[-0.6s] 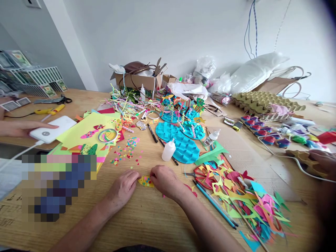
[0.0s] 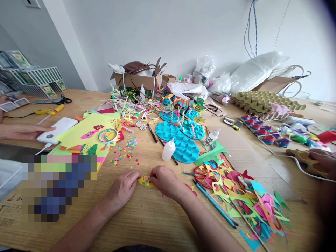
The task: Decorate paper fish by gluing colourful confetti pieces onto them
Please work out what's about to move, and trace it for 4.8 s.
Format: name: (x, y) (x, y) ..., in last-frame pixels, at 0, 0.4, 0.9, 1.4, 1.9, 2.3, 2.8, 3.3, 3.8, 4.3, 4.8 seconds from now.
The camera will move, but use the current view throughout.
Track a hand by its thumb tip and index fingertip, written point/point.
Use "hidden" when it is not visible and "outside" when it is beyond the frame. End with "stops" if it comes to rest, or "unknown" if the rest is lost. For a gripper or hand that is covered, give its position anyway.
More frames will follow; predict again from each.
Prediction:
left hand: (135, 177)/(141, 180) (135, 177)/(141, 180) (136, 177)/(141, 180) (135, 178)/(141, 181) (136, 178)/(141, 180) (114, 160)/(118, 160) (121, 156)/(125, 157) (123, 155)/(127, 154) (123, 155)/(127, 154) (128, 155)/(128, 158) (126, 159)/(126, 161)
right hand: (155, 176)/(152, 179) (154, 178)/(151, 181) (159, 174)/(156, 177) (155, 176)/(151, 179) (155, 174)/(152, 178) (162, 185)/(158, 187) (166, 183)/(162, 186) (169, 180)/(165, 182) (169, 180)/(166, 183) (164, 183)/(161, 187) (149, 175)/(144, 178)

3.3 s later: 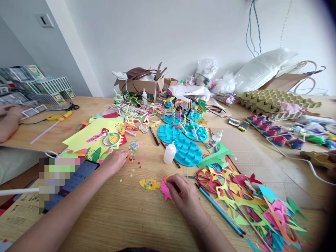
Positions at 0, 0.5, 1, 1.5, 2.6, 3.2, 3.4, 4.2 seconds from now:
left hand: (125, 158)/(129, 158) (126, 158)/(129, 158) (130, 158)/(129, 161) (128, 162)/(128, 164) (128, 164)/(130, 165) (126, 163)/(127, 164) (127, 164)/(130, 165) (135, 170)/(142, 171)
right hand: (170, 183)/(166, 185) (169, 183)/(167, 186) (165, 187)/(162, 190) (150, 178)/(145, 181) (134, 163)/(132, 165) (133, 163)/(131, 165) (134, 165)/(132, 170) (141, 170)/(144, 174)

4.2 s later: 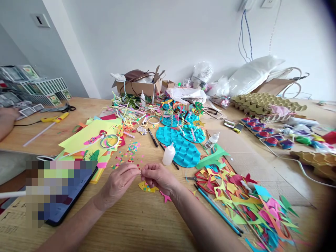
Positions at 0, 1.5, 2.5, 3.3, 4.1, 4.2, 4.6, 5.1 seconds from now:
left hand: (135, 173)/(142, 174) (139, 183)/(144, 184) stops
right hand: (141, 172)/(143, 176) (157, 187)/(155, 191) (155, 186)/(154, 188) (155, 187)/(152, 190) stops

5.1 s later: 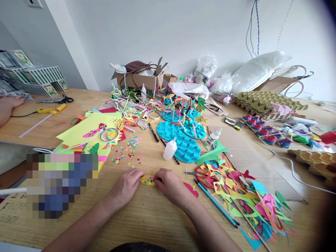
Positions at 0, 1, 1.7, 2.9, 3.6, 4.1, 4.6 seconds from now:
yellow paper fish with confetti dots: (148, 180) (150, 180) (149, 180) (150, 176) (150, 171) (151, 172) (131, 142)
left hand: (138, 177)/(145, 178) (137, 174)/(141, 173) (140, 173)/(147, 171) (145, 169)/(143, 171) (143, 165)/(142, 167) (145, 167)/(143, 169) (124, 140)/(123, 139)
right hand: (157, 181)/(152, 183) (163, 181)/(161, 179) (161, 180)/(158, 182) (161, 179)/(159, 177) (154, 180)/(154, 177) stops

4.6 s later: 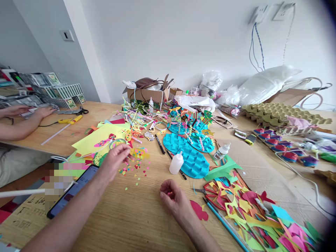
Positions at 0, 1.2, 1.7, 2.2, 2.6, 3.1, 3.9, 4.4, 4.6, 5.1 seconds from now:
yellow paper fish with confetti dots: (139, 153) hidden (115, 131) stops
orange paper fish: hidden (179, 196) (179, 196) (179, 196) (179, 196) (179, 196) (183, 198) (183, 199) (183, 197) (183, 187)
left hand: (132, 151)/(131, 150) (110, 119)/(109, 117) (170, 141)/(180, 138) (183, 249)/(205, 248) (145, 204)/(159, 199) (139, 205)/(143, 187) (169, 208)/(181, 195) (179, 208)/(184, 194) (179, 205)/(183, 192) (172, 192)/(178, 188)
right hand: (162, 194)/(162, 192) (158, 204)/(155, 207) (156, 208)/(151, 210) (154, 209)/(153, 216) (158, 206)/(156, 209) (150, 218)/(153, 220) (204, 218)/(199, 208) (202, 214)/(200, 210) (203, 215)/(201, 210) (206, 217)/(205, 215)

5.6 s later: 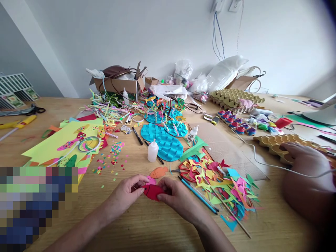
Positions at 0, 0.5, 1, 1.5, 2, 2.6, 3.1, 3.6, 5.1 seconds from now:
red paper fish: (153, 192) (137, 191) (137, 191) (136, 191) (136, 191) (136, 191) (136, 191) (136, 191) hidden
pink paper fish: (151, 181) (150, 183) (159, 180) (160, 180) (160, 180) (160, 180) (160, 180) (160, 180) hidden
translucent plastic glue bottle: (153, 151) (153, 151) (153, 151) (153, 151) (153, 151) (153, 151) (153, 151) (153, 151) (153, 187)
left hand: (145, 190)/(151, 184) (127, 191)/(132, 184) (128, 191)/(133, 185) (120, 196)/(128, 192) (122, 211)/(132, 197) (121, 211)/(130, 195) (127, 212)/(138, 197) (122, 214)/(133, 201) (140, 177)/(150, 175)
right hand: (162, 198)/(158, 194) (157, 200)/(150, 189) (165, 198)/(157, 186) (144, 218)/(138, 196) (148, 207)/(142, 193) (155, 214)/(150, 195) (153, 211)/(148, 192) (158, 165)/(160, 149) (148, 188)/(148, 175)

